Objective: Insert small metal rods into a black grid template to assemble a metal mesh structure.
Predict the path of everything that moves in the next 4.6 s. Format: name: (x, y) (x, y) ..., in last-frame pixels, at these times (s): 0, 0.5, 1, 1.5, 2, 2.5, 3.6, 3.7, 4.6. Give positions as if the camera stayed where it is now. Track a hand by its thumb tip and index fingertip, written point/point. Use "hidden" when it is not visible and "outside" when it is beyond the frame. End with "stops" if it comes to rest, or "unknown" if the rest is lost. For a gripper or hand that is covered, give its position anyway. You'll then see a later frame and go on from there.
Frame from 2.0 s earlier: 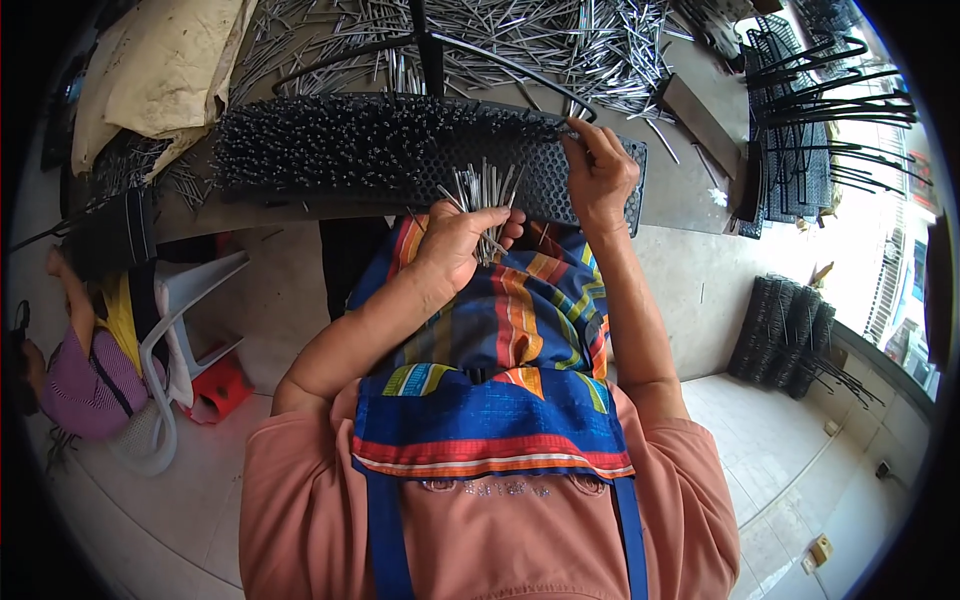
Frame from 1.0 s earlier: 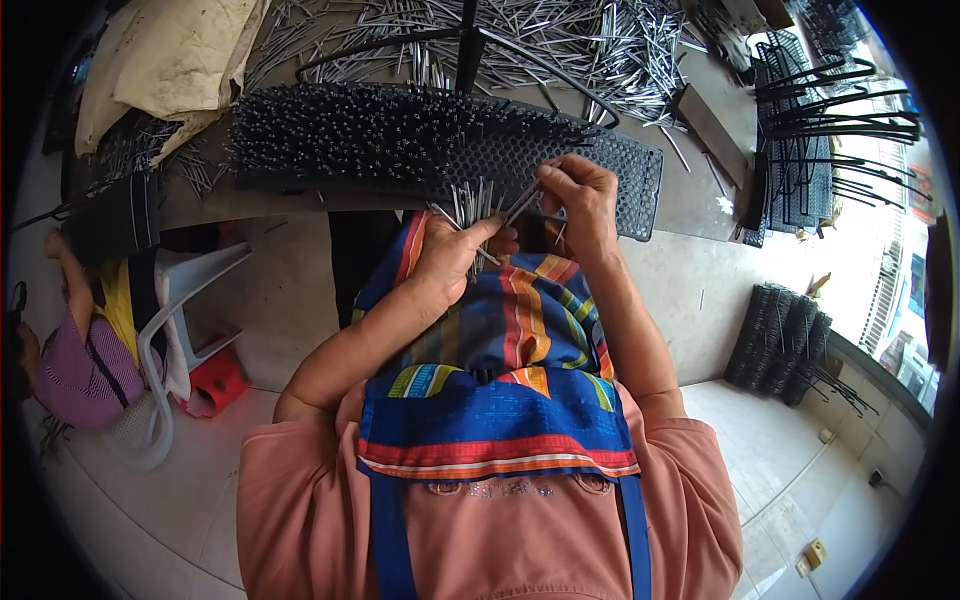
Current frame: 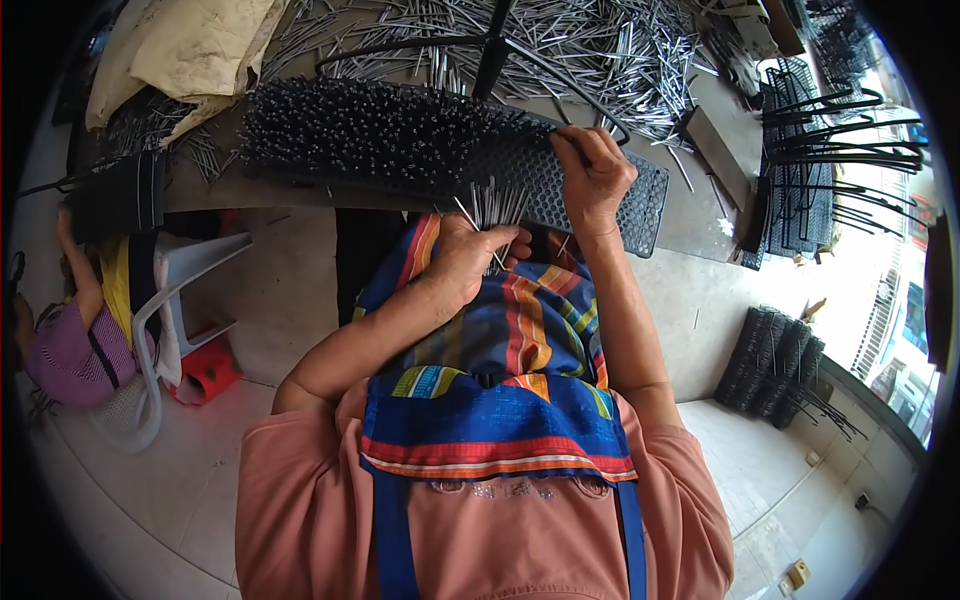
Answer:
bundle of thin metal rods: (495, 217) (497, 216) (491, 214) (499, 214) (503, 212) (510, 216) (501, 215) (504, 217) (475, 224)
left hand: (515, 228)/(510, 212) (519, 224)/(519, 211) (514, 220)/(516, 207) (517, 220)/(520, 215) (521, 217)/(526, 209) (534, 221)/(539, 212) (515, 224)/(523, 216) (520, 226)/(530, 216) (490, 233)/(496, 220)
right hand: (561, 138)/(566, 133) (555, 151)/(560, 144) (580, 165)/(579, 167) (581, 153)/(584, 147) (574, 149)/(578, 139) (544, 197)/(543, 195) (583, 167)/(586, 162) (558, 186)/(561, 183) (525, 145)/(529, 138)

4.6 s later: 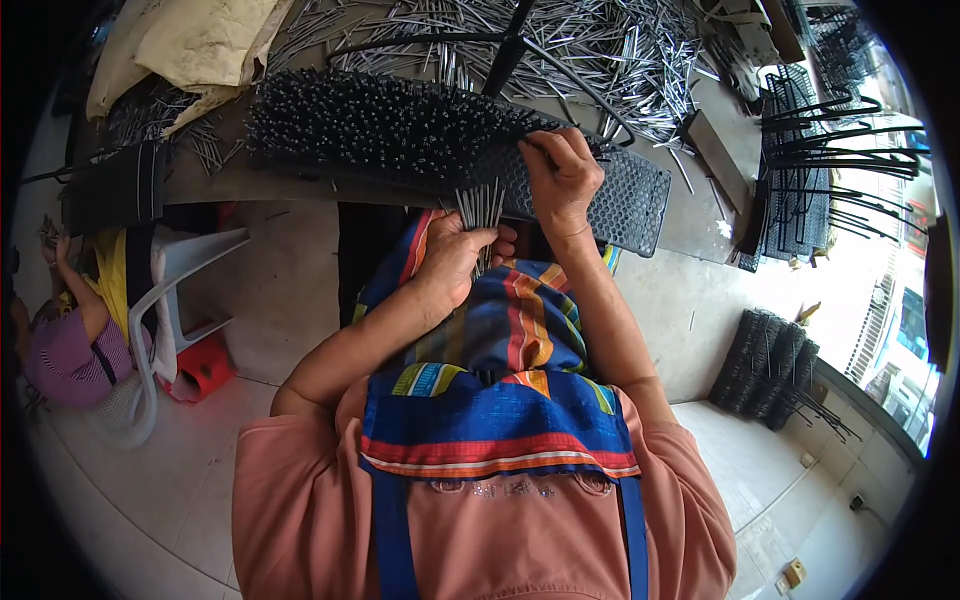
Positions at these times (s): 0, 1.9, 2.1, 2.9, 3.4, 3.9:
left hand: (496, 230)/(502, 217) (507, 221)/(515, 207) (511, 220)/(515, 205) (513, 217)/(515, 205) (509, 225)/(513, 212) (499, 254)/(506, 242)
right hand: (534, 143)/(538, 136) (554, 155)/(559, 148) (554, 150)/(559, 145) (550, 146)/(552, 137) (529, 163)/(532, 142) (543, 138)/(547, 131)

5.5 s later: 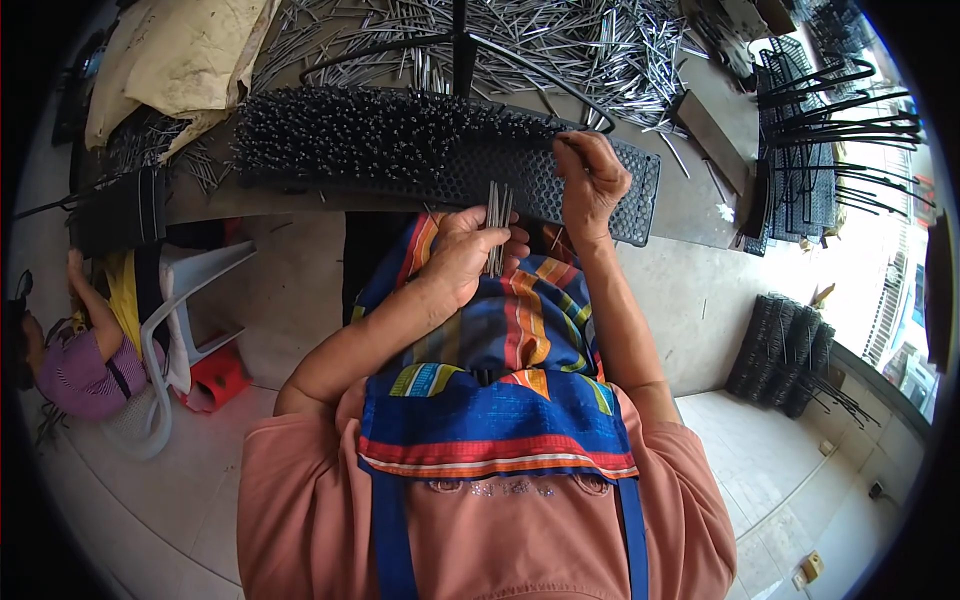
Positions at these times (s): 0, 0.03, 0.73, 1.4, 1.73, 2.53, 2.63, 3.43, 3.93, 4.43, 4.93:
bundle of thin metal rods: (497, 225) (498, 225) (498, 217) (493, 211) (504, 212) (504, 216) (509, 215) (513, 217) (515, 214) (510, 209) (500, 215)
left hand: (506, 228)/(517, 216) (506, 228)/(517, 217) (507, 218)/(513, 208) (502, 211)/(507, 199) (516, 215)/(522, 204) (513, 219)/(525, 205) (514, 220)/(525, 205) (520, 225)/(528, 213) (520, 221)/(530, 208) (515, 214)/(525, 200) (506, 218)/(513, 207)
right hand: (561, 144)/(560, 139) (561, 144)/(560, 138) (534, 143)/(539, 131) (534, 140)/(533, 129) (536, 177)/(539, 170) (577, 149)/(580, 141) (575, 151)/(579, 142) (557, 155)/(563, 147) (555, 159)/(560, 150) (552, 159)/(562, 136) (512, 152)/(515, 136)

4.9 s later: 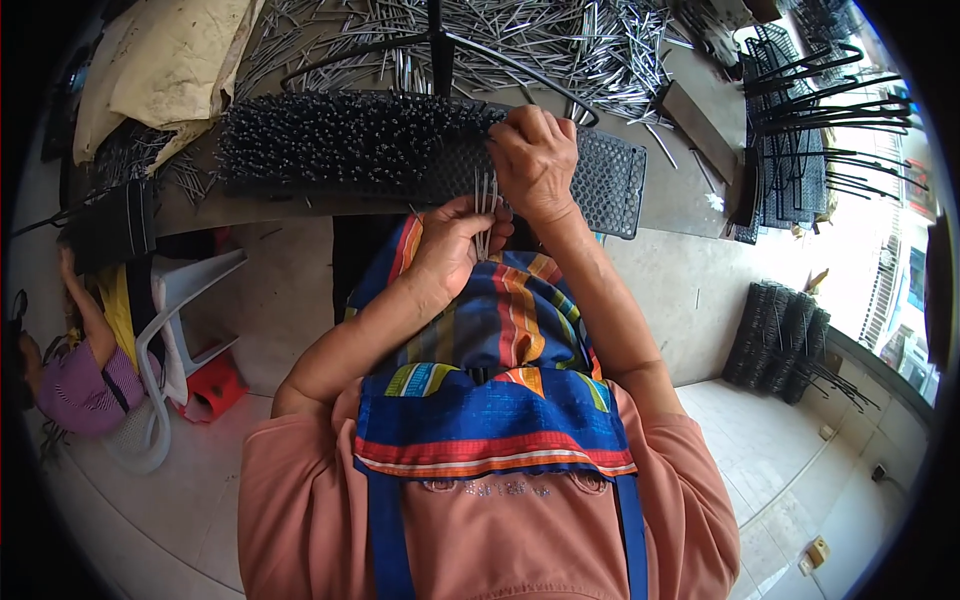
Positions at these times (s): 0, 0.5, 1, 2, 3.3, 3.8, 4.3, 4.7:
bundle of thin metal rods: (485, 213) (496, 209) (525, 193) (542, 197) hidden hidden hidden hidden
left hand: (491, 216)/(498, 204) (501, 214)/(510, 201) (533, 206)/(547, 208) (548, 202)/(562, 200) (569, 188)/(574, 186) (592, 36)/(574, 11) (590, 36)/(565, 3) (572, 20)/(565, 15)
right hand: (495, 149)/(497, 132) (530, 149)/(539, 144) (591, 174)/(590, 175) (596, 134)/(600, 123) (600, 148)/(604, 141) (627, 172)/(629, 168) (619, 177)/(625, 172) (625, 172)/(630, 169)

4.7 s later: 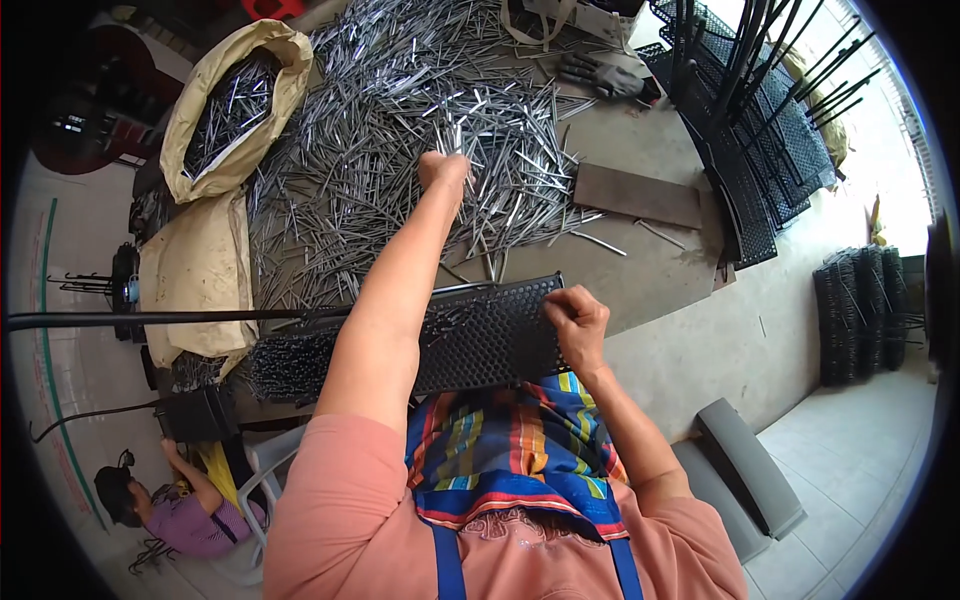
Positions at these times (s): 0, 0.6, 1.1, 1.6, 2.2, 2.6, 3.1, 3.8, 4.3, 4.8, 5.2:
bundle of thin metal rods: (450, 142) (427, 170) (467, 234) (460, 413) (473, 445) (465, 420) (486, 406) (482, 393) stops
left hand: (461, 166)/(456, 162) (462, 164)/(438, 155) (467, 208)/(470, 199) (487, 407)/(493, 385) (484, 468)/(500, 440) (485, 439)/(490, 419) (505, 420)/(511, 400) (503, 407)/(504, 396) (505, 399)/(505, 388) (497, 396)/(500, 389) (495, 396)/(498, 391)
right hand: (550, 303)/(552, 299) (474, 160)/(461, 174) (497, 182)/(478, 185) (444, 356)/(439, 358) (456, 349)/(455, 318) (492, 394)/(484, 395) (506, 390)/(513, 396) (540, 295)/(536, 291) (519, 294)/(521, 287) (517, 296)/(516, 290) (525, 302)/(521, 288)

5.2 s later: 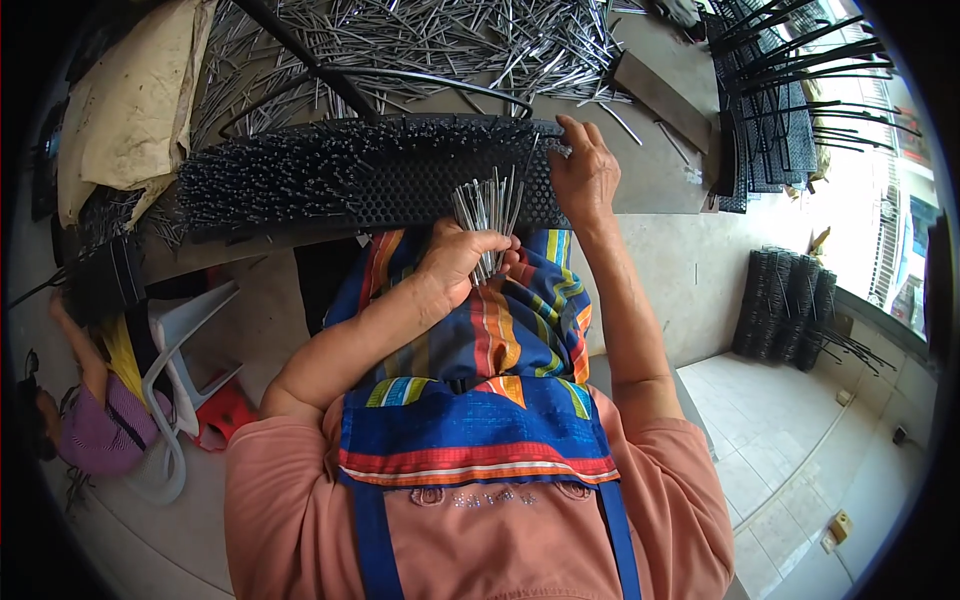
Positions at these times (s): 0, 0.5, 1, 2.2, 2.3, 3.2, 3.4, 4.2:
bundle of thin metal rods: (489, 225) (481, 227) (500, 215) (510, 215) (509, 215) (500, 216) (502, 216) (513, 208)
left hand: (507, 239)/(510, 235) (501, 240)/(505, 230) (519, 234)/(524, 218) (531, 233)/(535, 224) (530, 233)/(535, 223) (523, 231)/(526, 223) (523, 232)/(528, 221) (538, 226)/(540, 215)
right hand: (558, 148)/(560, 131) (541, 157)/(542, 146) (547, 176)/(554, 180) (570, 133)/(578, 131) (571, 135)/(578, 133) (563, 132)/(568, 125) (577, 136)/(584, 130) (596, 121)/(600, 121)

